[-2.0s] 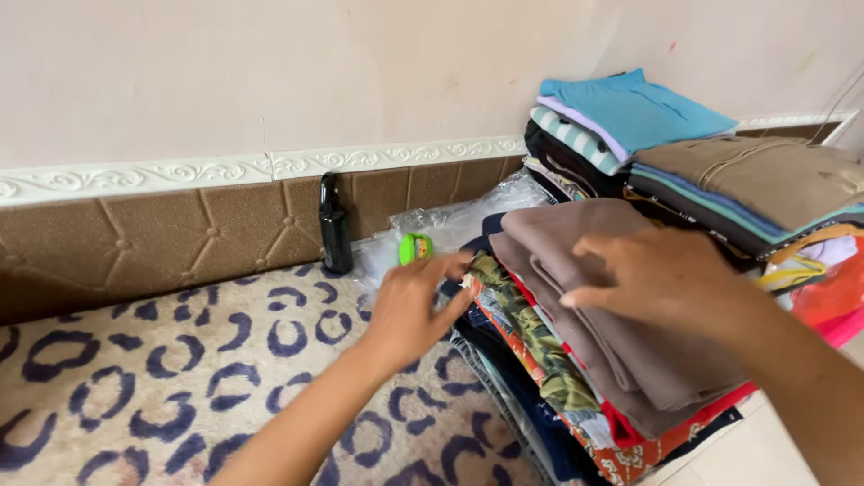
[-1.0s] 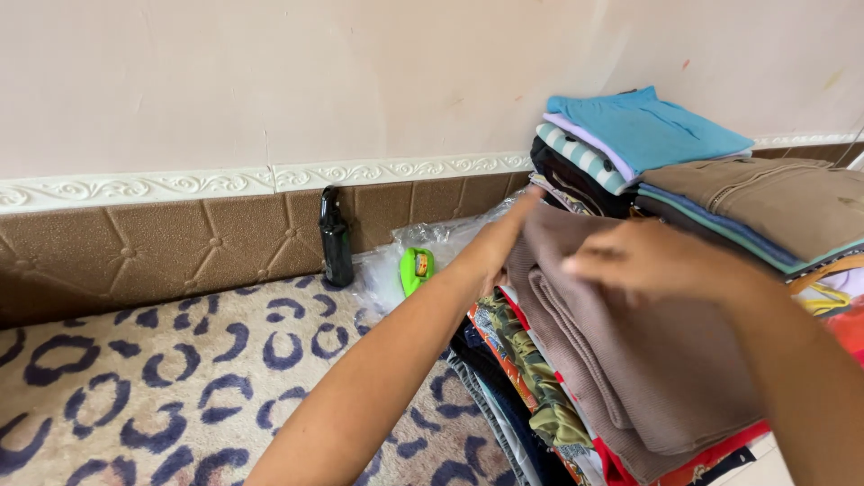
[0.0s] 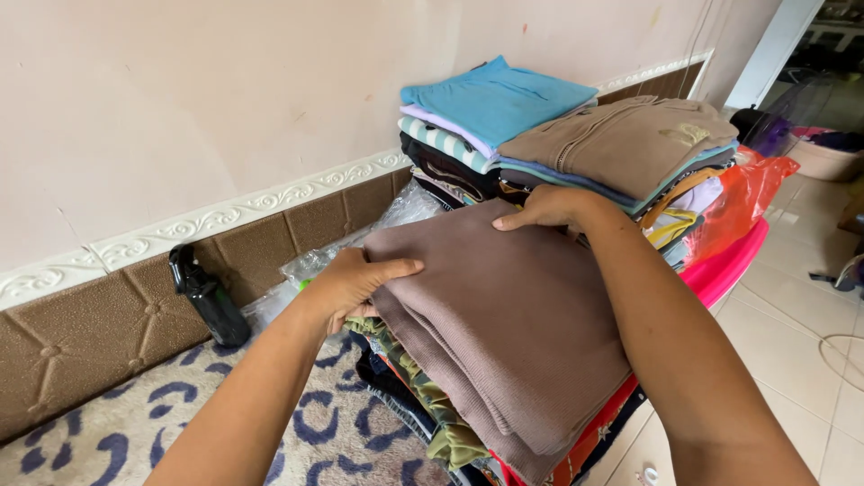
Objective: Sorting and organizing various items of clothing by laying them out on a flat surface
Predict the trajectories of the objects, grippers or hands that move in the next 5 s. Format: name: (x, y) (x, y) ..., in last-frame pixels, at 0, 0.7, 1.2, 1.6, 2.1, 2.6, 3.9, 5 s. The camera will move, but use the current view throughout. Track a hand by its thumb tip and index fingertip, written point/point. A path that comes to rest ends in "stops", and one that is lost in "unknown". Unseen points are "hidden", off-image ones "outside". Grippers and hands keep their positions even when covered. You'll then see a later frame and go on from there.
folded mauve pants: (510, 317) (526, 278) (13, 387) outside outside outside outside outside
left hand: (425, 266)/(392, 266) (412, 243)/(388, 211) outside outside outside outside outside outside
right hand: (486, 232)/(524, 215) (527, 157)/(518, 119) (83, 222)/(93, 166) (146, 413)/(165, 354) outside outside (334, 434)/(318, 420) outside

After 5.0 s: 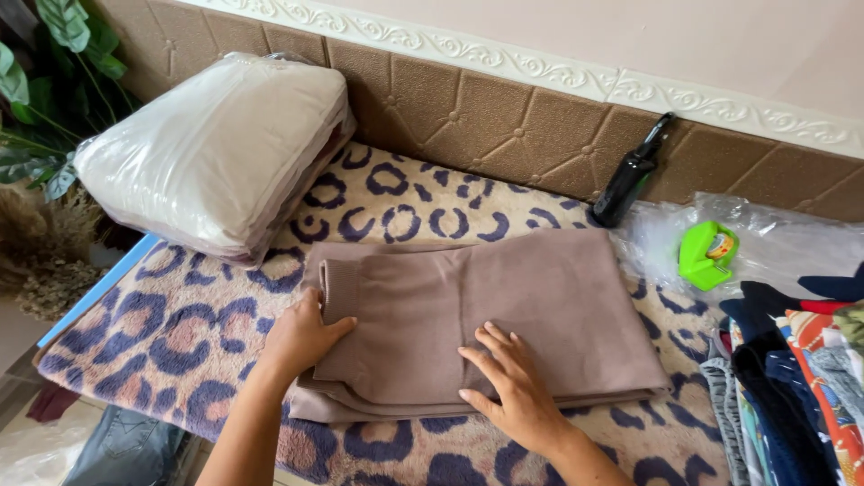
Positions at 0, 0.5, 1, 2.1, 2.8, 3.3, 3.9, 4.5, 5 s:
folded mauve pants: (473, 321) (476, 322) (465, 323) (489, 320) (391, 299) (383, 323) (379, 326) (548, 266) (541, 295)
left hand: (351, 322)/(322, 310) (336, 317)/(319, 312) (306, 357)/(283, 386) (525, 325)/(485, 270) (311, 228)/(372, 245) (312, 298)/(287, 275) (325, 322)/(292, 322) (509, 241)/(459, 177) (493, 295)/(454, 253)
right hand: (462, 390)/(461, 351) (506, 355)/(507, 322) (617, 336)/(635, 338) (641, 330)/(640, 305) (385, 318)/(375, 258) (445, 325)/(466, 292) (443, 324)/(449, 304) (604, 267)/(627, 250) (602, 333)/(626, 304)

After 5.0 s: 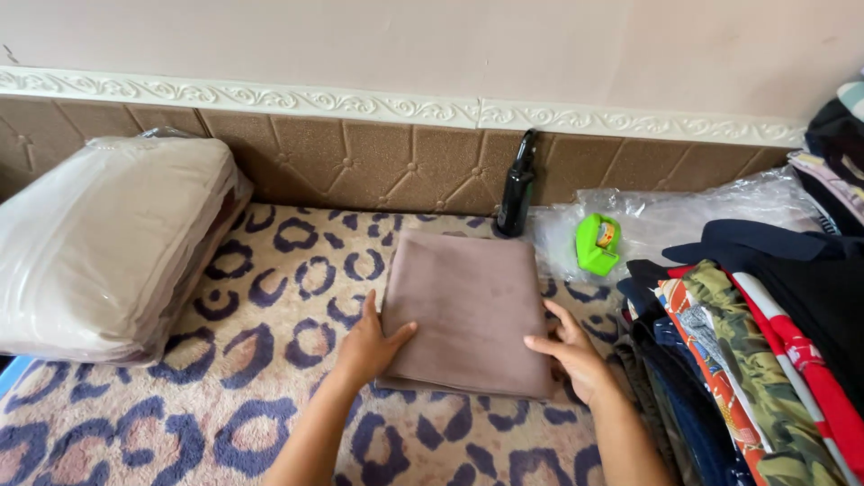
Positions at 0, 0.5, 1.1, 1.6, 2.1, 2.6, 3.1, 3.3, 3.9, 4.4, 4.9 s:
folded mauve pants: (466, 313) (462, 317) (462, 317) (462, 317) (462, 317) (462, 317) (462, 317) (462, 317) (462, 317) (462, 317) (451, 325)
black spray bottle: (516, 189) (516, 189) (516, 189) (516, 189) (517, 192) (579, 296) (568, 397) (557, 390) (600, 290) stops
left hand: (418, 325)/(374, 291) (436, 307)/(395, 242) (450, 282)/(419, 246) (396, 251)/(379, 241) (391, 256)/(381, 241) (382, 255)/(378, 241) (385, 257)/(382, 242) (384, 256)/(382, 241) (385, 258)/(383, 243) (389, 267)/(375, 265) (416, 349)/(373, 346)
right hand: (526, 337)/(544, 303) (528, 311)/(553, 265) (482, 302)/(496, 268) (511, 263)/(530, 235) (509, 181)/(541, 153) (568, 257)/(597, 266) (528, 373)/(527, 352) (520, 368)/(526, 339) (593, 256)/(617, 242) (566, 283)/(581, 270) (431, 266)/(441, 229)

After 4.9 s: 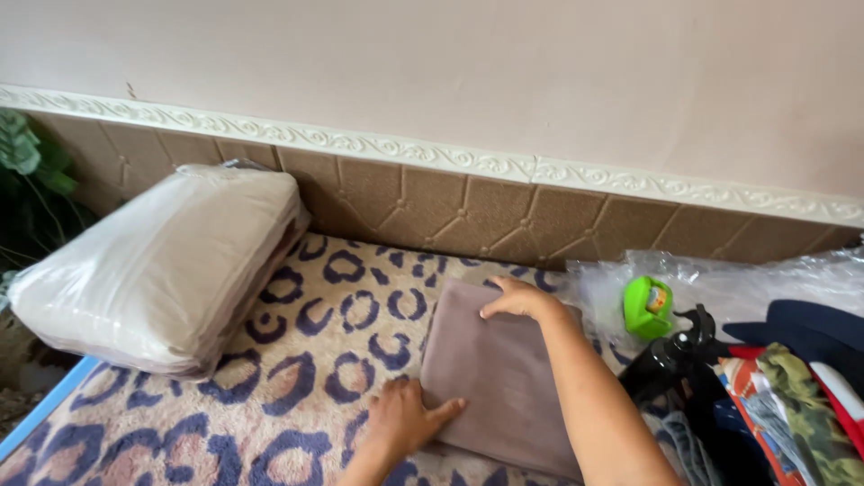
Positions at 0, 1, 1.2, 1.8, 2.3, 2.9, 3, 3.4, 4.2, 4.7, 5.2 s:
folded mauve pants: (497, 378) (492, 305) (503, 336) (496, 366) (501, 355) (506, 351) (507, 350) (508, 363) (509, 379) stops
black spray bottle: (664, 360) (664, 360) (664, 360) (664, 360) (664, 360) (664, 360) (664, 360) (664, 360) (664, 360) (671, 373) (610, 473)
left hand: (464, 400)/(418, 390) (418, 291)/(390, 231) (435, 253)/(394, 198) (452, 322)/(422, 327) (442, 320)/(412, 313) (439, 395)/(412, 408) (435, 392)/(414, 405) (424, 399)/(403, 424) (507, 348)/(485, 307) (428, 315)/(428, 306) (427, 316)/(431, 308)
right hand: (482, 316)/(491, 279) (581, 300)/(588, 258) (592, 286)/(597, 269) (546, 335)/(558, 330) (570, 334)/(591, 323) (581, 424)/(593, 432) (583, 431)/(590, 429) (606, 453)/(610, 453) (541, 356)/(559, 323) (648, 357)/(693, 326) (556, 418)/(582, 424)

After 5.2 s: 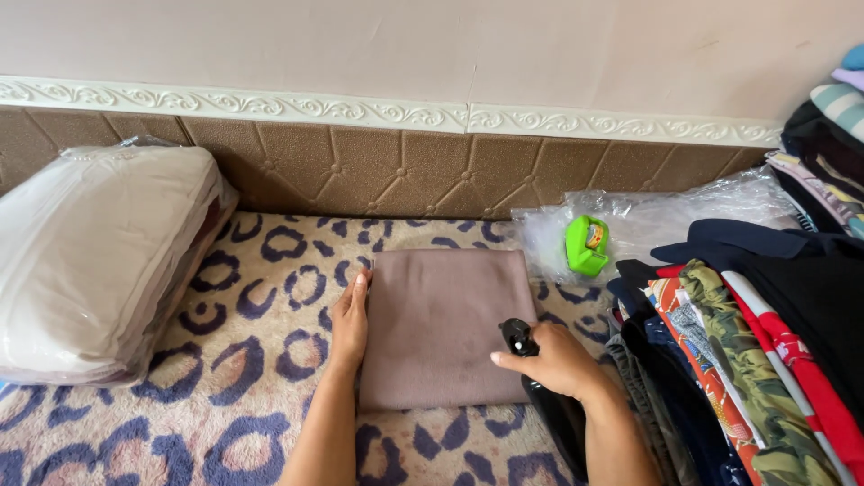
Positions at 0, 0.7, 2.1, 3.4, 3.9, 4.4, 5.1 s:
folded mauve pants: (448, 327) (448, 327) (447, 327) (444, 327) (447, 332) (461, 347) (461, 347)
black spray bottle: (547, 398) (585, 316) stops
left hand: (362, 278)/(368, 271) (382, 291)/(363, 283) (388, 287)/(368, 249) (400, 320)/(369, 347) (391, 348)/(341, 314) (435, 293)/(406, 259) (605, 295)/(608, 281)
right hand: (496, 357)/(521, 359) (582, 289)/(615, 262) (493, 328)/(510, 286) (501, 324)/(519, 286) (509, 364)/(524, 319) (471, 308)/(486, 269) outside/(645, 422)

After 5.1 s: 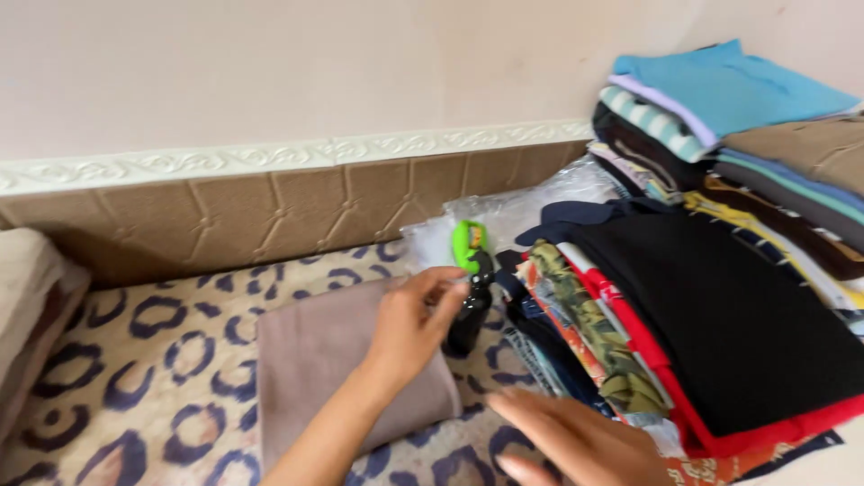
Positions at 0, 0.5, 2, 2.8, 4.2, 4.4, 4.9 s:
folded black garment: (722, 317) (703, 306) (686, 127) (246, 345) (349, 358) (348, 361) (328, 368)
left hand: (459, 287)/(461, 275) (608, 230)/(553, 240) (605, 67)/(614, 52) (287, 172)/(309, 179) (291, 317)/(269, 298) (287, 321)/(267, 297) (343, 320)/(314, 235)
right hand: (517, 444)/(502, 387) (697, 229)/(665, 211) (823, 64)/(863, 24) (366, 296)/(313, 159) (374, 286)/(386, 270) (375, 293)/(377, 273) (347, 295)/(336, 261)

